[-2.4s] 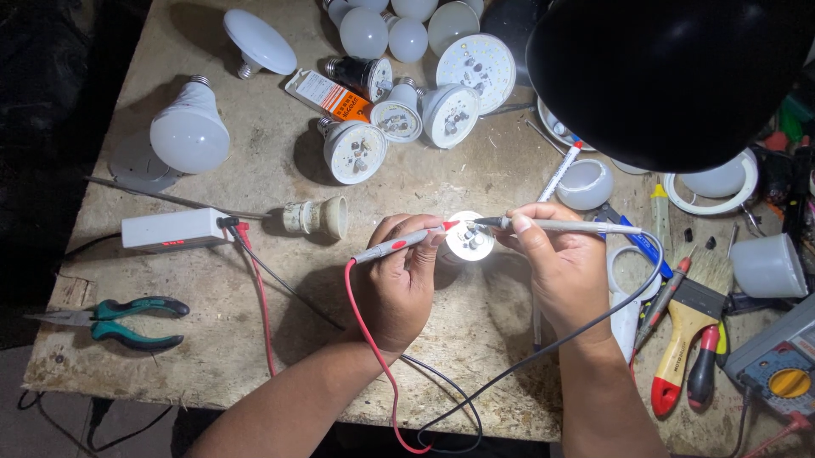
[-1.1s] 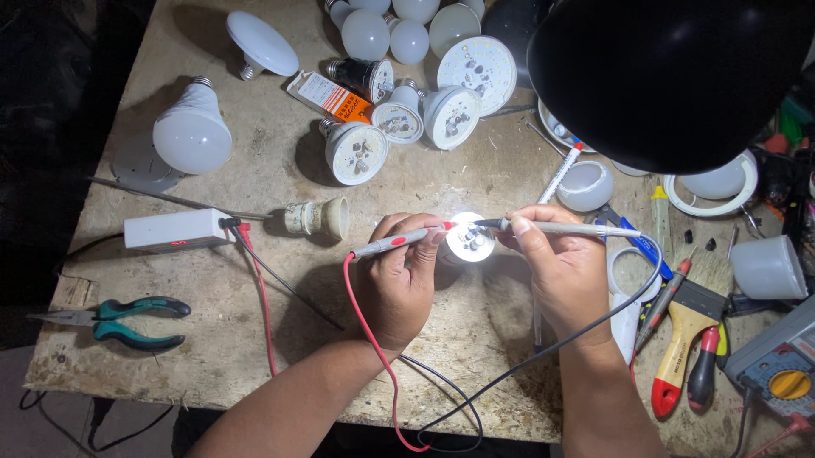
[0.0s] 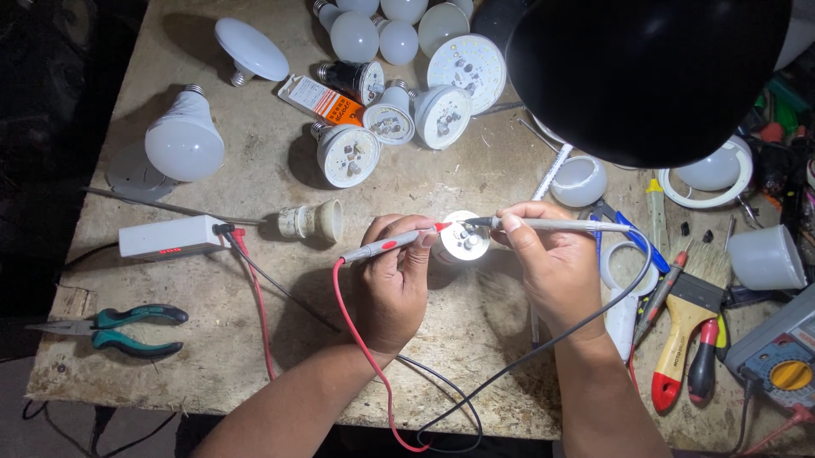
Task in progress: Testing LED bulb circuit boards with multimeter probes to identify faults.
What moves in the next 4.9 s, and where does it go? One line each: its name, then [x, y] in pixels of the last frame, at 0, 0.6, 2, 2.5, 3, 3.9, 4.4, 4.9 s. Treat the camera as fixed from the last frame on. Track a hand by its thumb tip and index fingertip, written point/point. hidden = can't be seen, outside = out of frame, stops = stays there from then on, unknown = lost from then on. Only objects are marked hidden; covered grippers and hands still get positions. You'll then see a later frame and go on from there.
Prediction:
red and grey test probe: [393, 243] [388, 242] [384, 244] [389, 240] [390, 244] [387, 252] [390, 260] [387, 260]
left hand: [427, 230]/[431, 229] [423, 229]/[430, 230] [415, 232]/[426, 231] [423, 229]/[428, 227] [421, 232]/[426, 234] [416, 245]/[425, 238] stops
right hand: [509, 216]/[504, 213] [512, 216]/[508, 212] [518, 213]/[507, 213] [505, 219]/[499, 218] [507, 221]/[500, 219] [518, 215]/[510, 214] [525, 222]/[516, 214] [510, 229]/[503, 231]

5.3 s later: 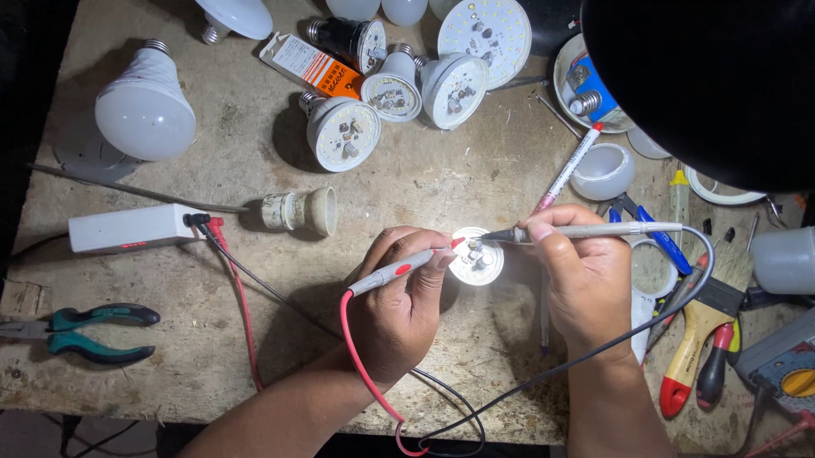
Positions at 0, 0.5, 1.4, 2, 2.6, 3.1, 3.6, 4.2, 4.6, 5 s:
red and grey test probe: [404, 267] [401, 266] [400, 203] stops
black and grey test probe: [577, 232] [574, 229] [484, 208] stops
white LED bulb with exposed board and red stripes: [475, 256] [475, 256] [467, 257] [466, 257] [469, 264] [466, 282] stops
blue-handled flush cutters: [639, 224] [639, 224] [639, 224] [639, 224] [639, 224] [624, 227] [619, 235] [634, 271] [542, 296] [538, 295]
left hand: [439, 254]/[447, 246] [446, 256]/[447, 254] [477, 289]/[453, 200] [482, 293]/[475, 233] [477, 304]/[477, 239] [471, 325]/[482, 257] [462, 331]/[478, 258] [468, 321]/[478, 257] [473, 321]/[480, 261] [475, 322]/[482, 261]
right hand: [538, 224]/[528, 229] [541, 222]/[534, 224] [726, 225]/[732, 207] [713, 366]/[734, 350] [603, 237]/[623, 241] [601, 249]/[623, 243] [624, 232]/[642, 224] [572, 303]/[651, 224] [530, 305]/[533, 258] [532, 308]/[529, 264]

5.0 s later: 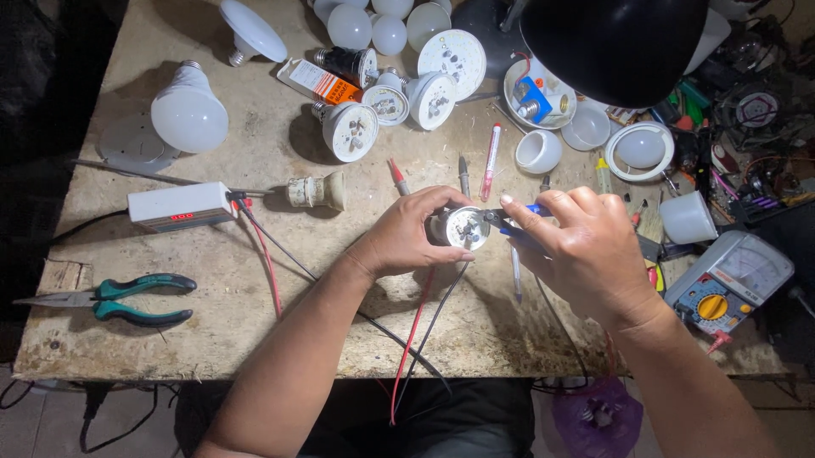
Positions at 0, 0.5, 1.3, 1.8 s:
blue-handled flush cutters: [516, 223] [514, 224] [517, 229] [586, 240]
left hand: [471, 258]/[473, 209] [470, 257]/[474, 209] [475, 249]/[473, 198] [474, 209]/[462, 205]
right hand: [512, 240]/[507, 203] [509, 240]/[506, 202] [512, 238]/[512, 206] [569, 249]/[583, 217]

